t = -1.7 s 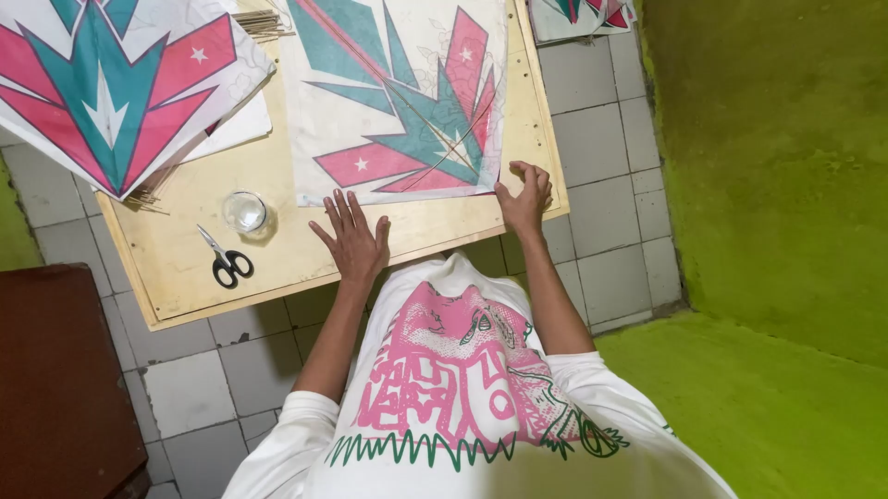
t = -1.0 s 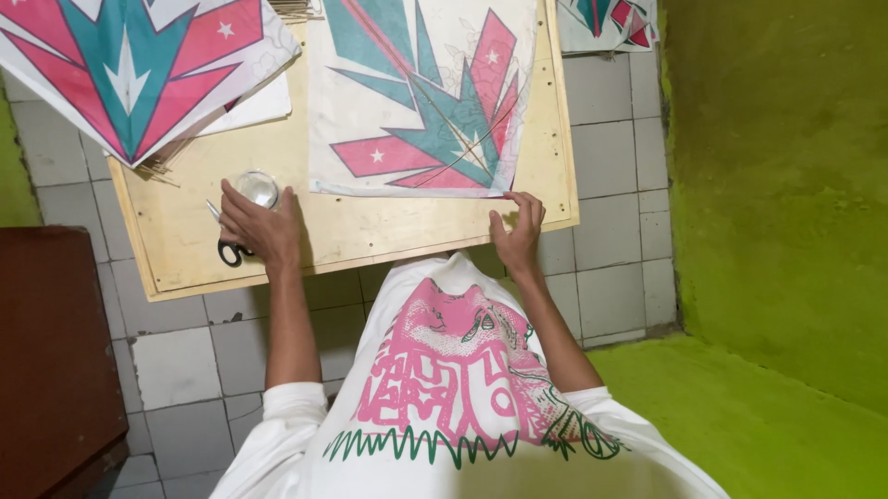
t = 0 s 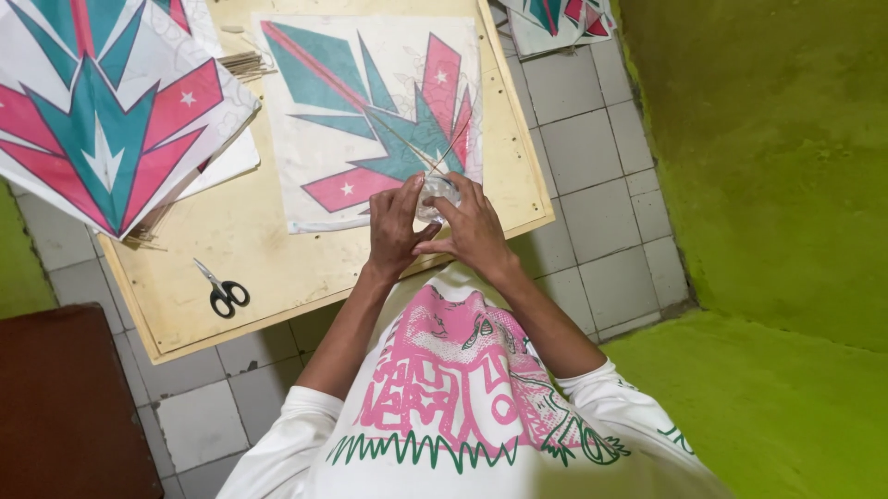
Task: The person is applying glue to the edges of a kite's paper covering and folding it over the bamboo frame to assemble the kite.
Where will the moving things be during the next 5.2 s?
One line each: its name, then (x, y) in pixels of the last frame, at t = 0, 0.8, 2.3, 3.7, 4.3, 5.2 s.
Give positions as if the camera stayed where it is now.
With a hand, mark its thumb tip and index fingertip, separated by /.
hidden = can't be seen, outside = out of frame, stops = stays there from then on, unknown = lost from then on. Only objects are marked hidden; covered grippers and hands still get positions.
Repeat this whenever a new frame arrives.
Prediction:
small clear glass of glue: (437, 195) (457, 200) (402, 243) stops
left hand: (444, 216)/(420, 179) (450, 216)/(445, 179) (489, 271)/(465, 246) (489, 272)/(464, 248) (487, 270)/(470, 238) (491, 276)/(478, 234)
right hand: (414, 250)/(426, 203) (425, 253)/(447, 215) (489, 222)/(477, 203) (489, 221)/(480, 196) (479, 227)/(470, 207) (428, 243)/(415, 231)

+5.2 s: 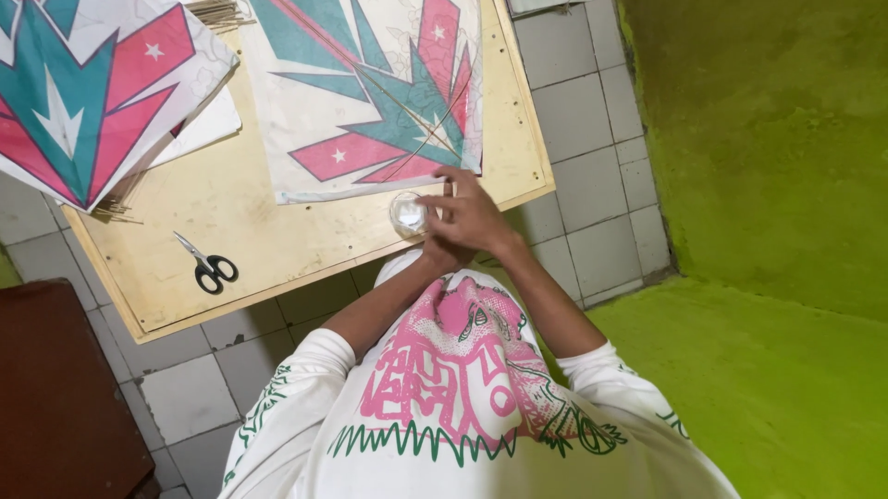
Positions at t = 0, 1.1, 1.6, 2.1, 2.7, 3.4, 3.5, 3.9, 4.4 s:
left hand: (491, 250)/(478, 207) (481, 247)/(465, 207) (476, 243)/(463, 205) (475, 242)/(462, 204) (473, 243)/(462, 204) (474, 243)/(461, 204) (475, 242)/(462, 203) (472, 244)/(459, 205) (468, 245)/(456, 194)
right hand: (431, 217)/(418, 205) (481, 187)/(476, 167) (470, 201)/(458, 176) (470, 202)/(457, 180) (471, 199)/(458, 174) (487, 196)/(479, 164) (489, 200)/(477, 170) (471, 200)/(453, 171) (484, 202)/(468, 178)

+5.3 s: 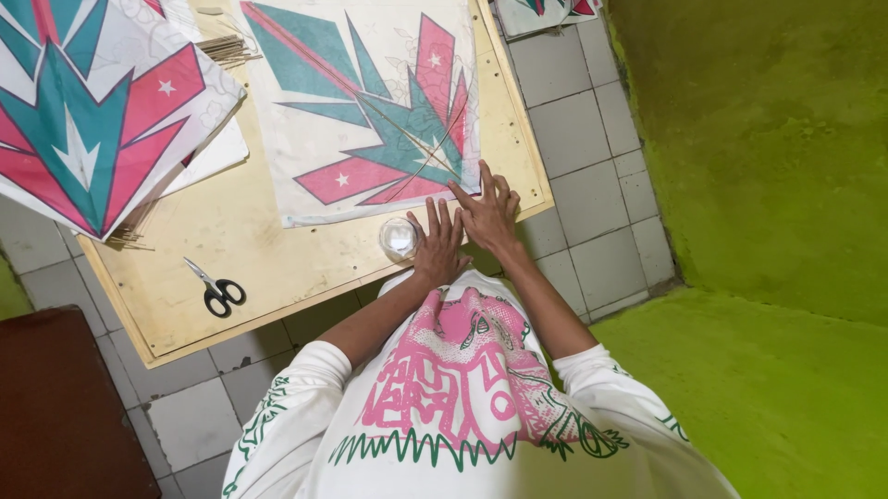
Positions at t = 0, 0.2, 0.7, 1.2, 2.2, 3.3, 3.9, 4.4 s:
small clear glass of glue: (398, 238) (398, 238) (398, 238) (398, 238) (398, 238) (373, 245) (308, 259) (305, 259)
left hand: (470, 260)/(460, 212) (470, 260)/(461, 211) (471, 260)/(462, 212) (470, 262)/(462, 213) (419, 272)/(363, 234) (388, 259)/(351, 234) (339, 277)/(328, 268) (443, 250)/(437, 212)
right hand: (467, 210)/(448, 184) (479, 210)/(461, 185) (479, 208)/(457, 183) (471, 209)/(453, 181) (421, 252)/(408, 227) (402, 264)/(393, 243) (461, 229)/(482, 195) (447, 233)/(463, 178)

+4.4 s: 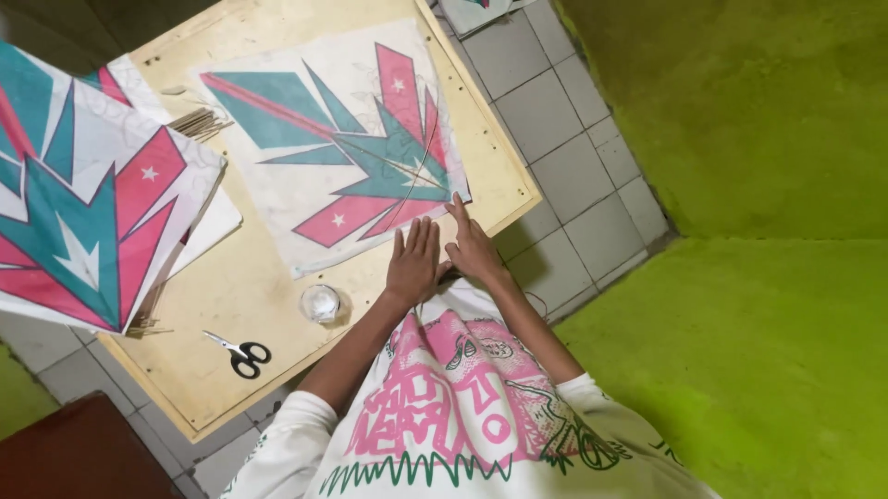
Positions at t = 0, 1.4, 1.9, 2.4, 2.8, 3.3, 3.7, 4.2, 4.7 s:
left hand: (450, 263)/(436, 227) (440, 277)/(413, 236) (440, 277)/(413, 236) (438, 277)/(413, 236) (439, 276)/(412, 236) (439, 277)/(411, 235) (439, 277)/(411, 236) (432, 270)/(404, 234) (433, 273)/(401, 236)
right hand: (451, 247)/(456, 192) (445, 239)/(442, 207) (446, 239)/(444, 205) (434, 249)/(422, 218) (438, 247)/(426, 217) (459, 229)/(454, 201) (452, 229)/(450, 204) (433, 241)/(425, 218) (434, 239)/(426, 214)

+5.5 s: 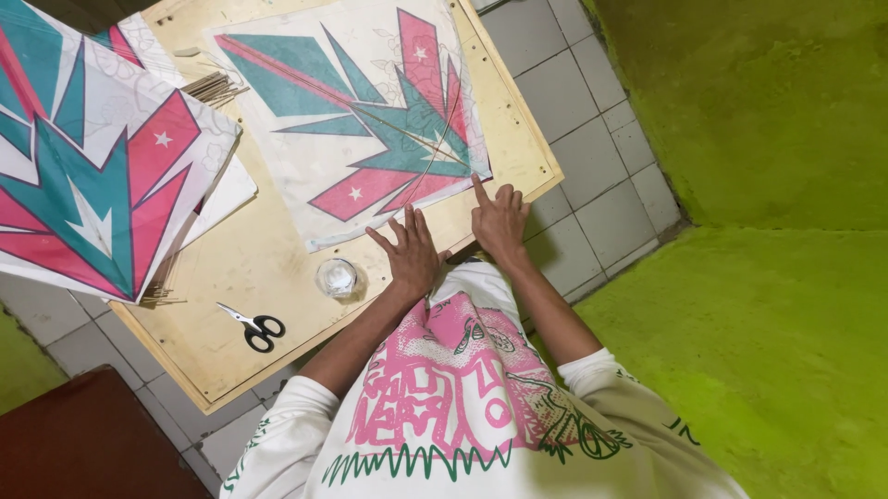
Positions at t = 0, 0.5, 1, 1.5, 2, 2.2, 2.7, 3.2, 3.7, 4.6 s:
small clear glass of glue: (337, 277) (337, 277) (337, 277) (337, 277) (337, 277) (347, 274) (374, 267) (415, 234) (408, 233) (272, 277)
left hand: (448, 254)/(417, 214) (450, 253)/(417, 213) (450, 253)/(417, 213) (450, 250)/(417, 213) (425, 243)/(413, 215) (388, 285)/(354, 230) (388, 287)/(356, 246) (416, 252)/(405, 208) (405, 245)/(395, 207) (315, 267)/(235, 295)
right hand: (481, 210)/(474, 181) (469, 220)/(458, 192) (470, 217)/(463, 187) (464, 219)/(462, 187) (440, 231)/(426, 202) (452, 222)/(443, 190) (438, 251)/(428, 222) (415, 260)/(415, 236) (411, 260)/(406, 238) (479, 205)/(500, 174)

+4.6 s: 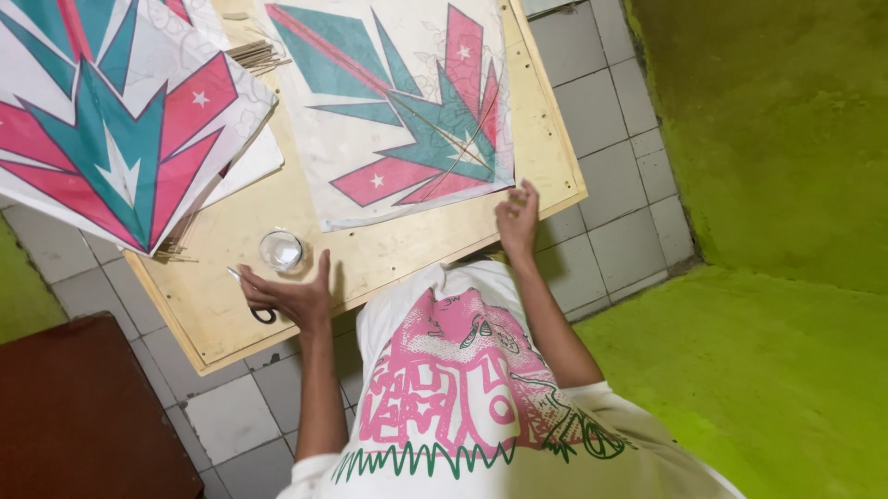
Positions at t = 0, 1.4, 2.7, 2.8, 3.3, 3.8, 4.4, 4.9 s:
teal and pink paper kite with bamboo frame showing: (395, 101) (415, 93) stops
left hand: (327, 249)/(246, 265) (417, 222)/(403, 214) (430, 205)/(412, 211) stops
right hand: (498, 210)/(523, 182) (519, 179)/(534, 149) (493, 206)/(487, 177) (488, 208)/(480, 179) (492, 209)/(486, 180) (483, 213)/(474, 183) (471, 221)/(457, 193) (504, 198)/(494, 173)

